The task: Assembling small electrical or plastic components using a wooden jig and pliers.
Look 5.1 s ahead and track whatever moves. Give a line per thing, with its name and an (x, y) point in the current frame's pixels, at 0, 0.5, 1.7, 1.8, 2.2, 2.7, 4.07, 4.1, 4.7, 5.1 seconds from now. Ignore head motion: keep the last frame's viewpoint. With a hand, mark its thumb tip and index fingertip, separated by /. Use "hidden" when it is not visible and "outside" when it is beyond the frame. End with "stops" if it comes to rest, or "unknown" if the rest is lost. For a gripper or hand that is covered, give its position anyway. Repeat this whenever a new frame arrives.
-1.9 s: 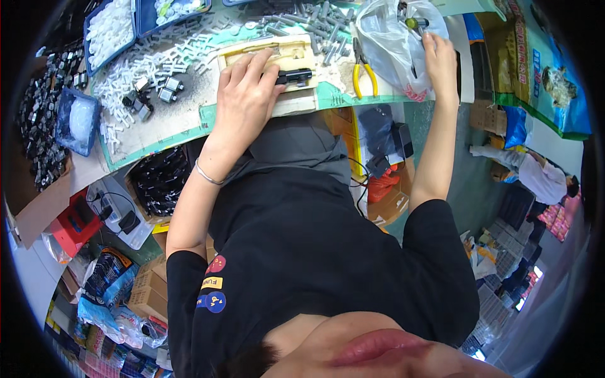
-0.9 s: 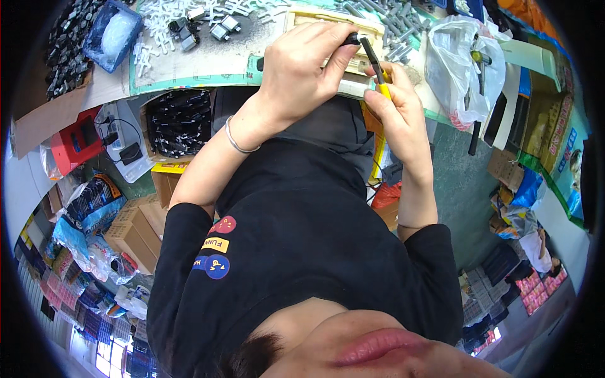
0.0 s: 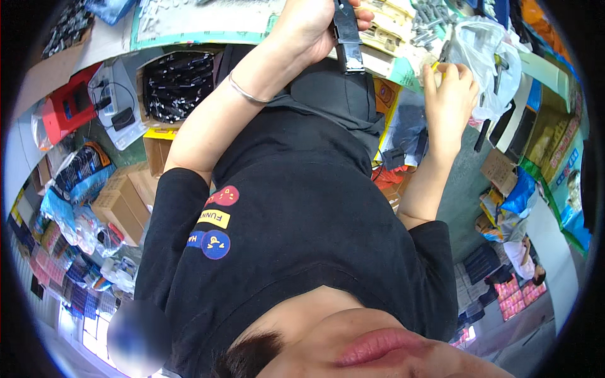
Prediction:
long black plastic assembly: (346, 33) (305, 39) (185, 134) (184, 139) (164, 123) (174, 116) hidden hidden hidden hidden
black plastic housing base: hidden hidden hidden hidden hidden (430, 4) (344, 22) (345, 22) (355, 27) (353, 29)
small silver and black motor: hidden hidden hidden hidden hidden hidden outside outside (329, 17) (330, 19)
left hand: outside outside (186, 135)/(184, 130) (177, 139)/(176, 137) (160, 120)/(160, 121) (189, 113)/(174, 113) outside outside (325, 25)/(326, 10) (320, 29)/(319, 15)
right hand: (423, 69)/(441, 68) (314, 86)/(319, 59) unknown

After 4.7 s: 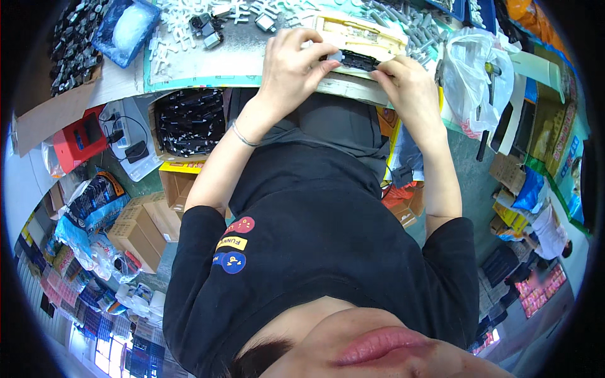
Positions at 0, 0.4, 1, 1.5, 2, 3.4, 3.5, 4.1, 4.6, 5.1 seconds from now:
small white plastic gear: hidden hidden hidden hidden outside (364, 61) (361, 69) (346, 60) stops
left hand: (332, 63)/(332, 49) (328, 67)/(325, 53) (350, 7)/outside outside outside (356, 70)/(355, 72) (353, 88)/(350, 90) (342, 76)/(344, 66) outside outside
right hand: (377, 75)/(383, 73) (378, 79)/(386, 80) (432, 14)/(428, 12) outside outside (379, 64)/(375, 56) (369, 72)/(368, 66) (358, 63)/(361, 55) outside outside

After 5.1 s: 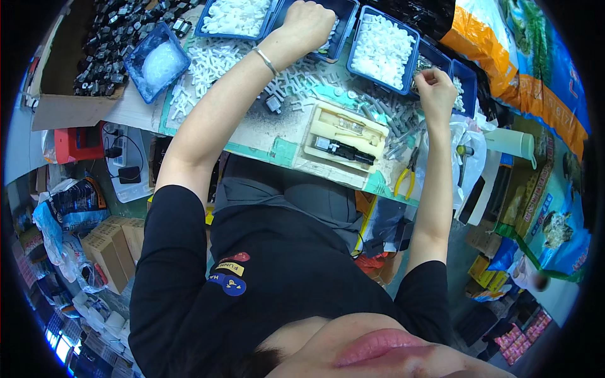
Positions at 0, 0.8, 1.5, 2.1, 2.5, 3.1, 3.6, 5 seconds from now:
flat white plastic gear: hidden (356, 120) (343, 148) (338, 147) (340, 146) (342, 144) (342, 144) hidden
white plastic cam gear: hidden hidden hidden hidden hidden hidden outside (344, 152)
left hand: (319, 27)/(315, 27) (347, 127)/(343, 105) (331, 167)/(336, 159) (329, 174)/(339, 155) (333, 155)/(330, 147) (261, 18)/(258, 16) outside (340, 157)/(343, 148)
right hand: (421, 75)/(423, 75) (359, 133)/(366, 128) (349, 155)/(350, 151) (346, 157)/(347, 155) (423, 87)/(428, 77) (423, 67)/(427, 66) (424, 75)/(427, 74) (349, 163)/(352, 154)

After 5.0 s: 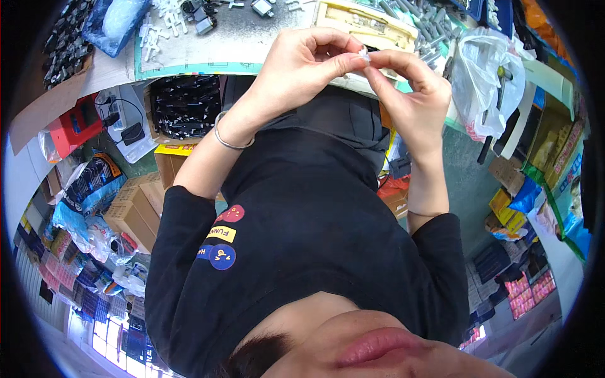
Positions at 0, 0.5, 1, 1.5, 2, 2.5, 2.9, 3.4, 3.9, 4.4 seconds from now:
white plastic plunger rod: hidden hidden hidden hidden hidden outside (239, 4) (125, 7) outside outside
gray plastic tube: hidden hidden hidden hidden hidden (441, 22) (453, 18) (452, 15) (438, 6) (351, 5)
left hand: (359, 62)/(362, 52) (350, 73)/(353, 54) (347, 72)/(354, 58) (347, 84)/(362, 66) (285, 18)/(298, 3) (282, 3)/outside (224, 15)/(224, 2) (124, 14)/(124, 8) (128, 13)/(132, 6) outside
right hand: (371, 69)/(375, 57) (377, 61)/(380, 56) (374, 57)/(377, 55) (378, 66)/(373, 52) (452, 50)/(454, 41) (442, 27)/(442, 21) (454, 23)/(454, 16) (452, 24)/(459, 14) (435, 19)/(443, 1) (359, 40)/outside

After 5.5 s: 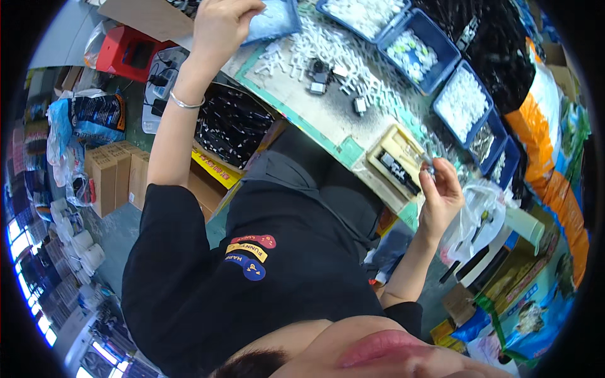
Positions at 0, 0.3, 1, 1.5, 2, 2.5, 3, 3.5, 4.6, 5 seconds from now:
small mallet with yellow tip: (473, 238) (473, 238) (473, 238) (473, 238) (473, 238) (473, 238) (473, 238) (473, 238) (469, 228) (485, 255)
white plastic plunger rod: (266, 12) (266, 10) (402, 128) (408, 177) (401, 175) stops
gray plastic tube: (427, 164) (421, 158) (422, 153) (422, 192) (415, 188) stops
black plastic housing cover: hidden hidden hidden hidden hidden hidden hidden outside (414, 133) (403, 130)
left hand: (257, 11)/(261, 6) (256, 13)/(260, 11) (378, 118)/(386, 109) (393, 159)/(406, 142) (383, 175)/(398, 171) (396, 159)/(411, 149) outside outside (402, 140)/(410, 125) (386, 131)/(400, 119)
right hand: (421, 175)/(435, 162) (416, 168)/(429, 152) (412, 165)/(425, 145) (412, 196)/(425, 187) (407, 196)/(417, 186) (428, 194)/(443, 185) (448, 202)/(456, 196) (460, 177)/(465, 172) (477, 220)/(482, 219) (509, 233)/(512, 233)

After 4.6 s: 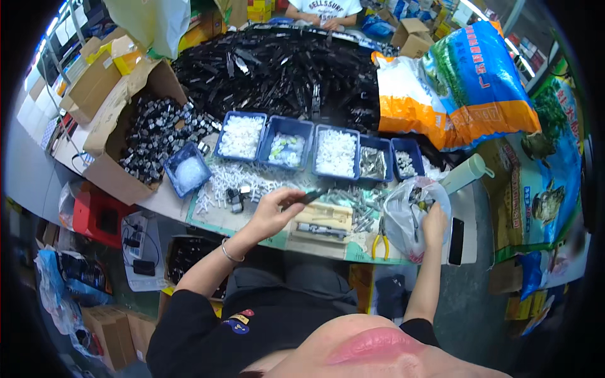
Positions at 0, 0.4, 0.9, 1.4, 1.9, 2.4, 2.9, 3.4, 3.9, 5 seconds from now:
small mallet with yellow tip: (430, 225) (451, 227) (389, 236) (378, 242) (364, 244) (371, 236) (338, 238) (323, 226) (429, 224) (404, 227)
yellow-handled pliers: (381, 238) (381, 238) (381, 238) (381, 238) (381, 238) (381, 238) (381, 238) (381, 238) (381, 238) (336, 239)
black plastic housing base: (321, 230) (321, 230) (321, 230) (321, 230) (321, 230) (321, 230) (321, 230) (325, 230) (328, 230) (296, 226)
black plastic housing cover: (307, 198) (299, 201) (325, 229) (331, 230) (329, 229) (330, 230) (319, 225) (314, 226) (329, 228) (296, 225)
left hand: (302, 207)/(303, 195) (289, 209)/(293, 196) (314, 233)/(321, 223) (318, 234)/(324, 225) (321, 235)/(324, 224) (323, 234)/(325, 225) (320, 260)/(318, 258) (317, 259)/(318, 255) (326, 235)/(329, 220) (315, 221)/(316, 211)
right hand: (430, 214)/(433, 209) (452, 193)/(458, 190) (372, 225)/(375, 221) (367, 232)/(367, 232) (354, 236)/(356, 229) (364, 224)/(365, 226) (327, 230)/(328, 225) (309, 216)/(310, 208) (427, 208)/(433, 210) (329, 254)/(336, 259)

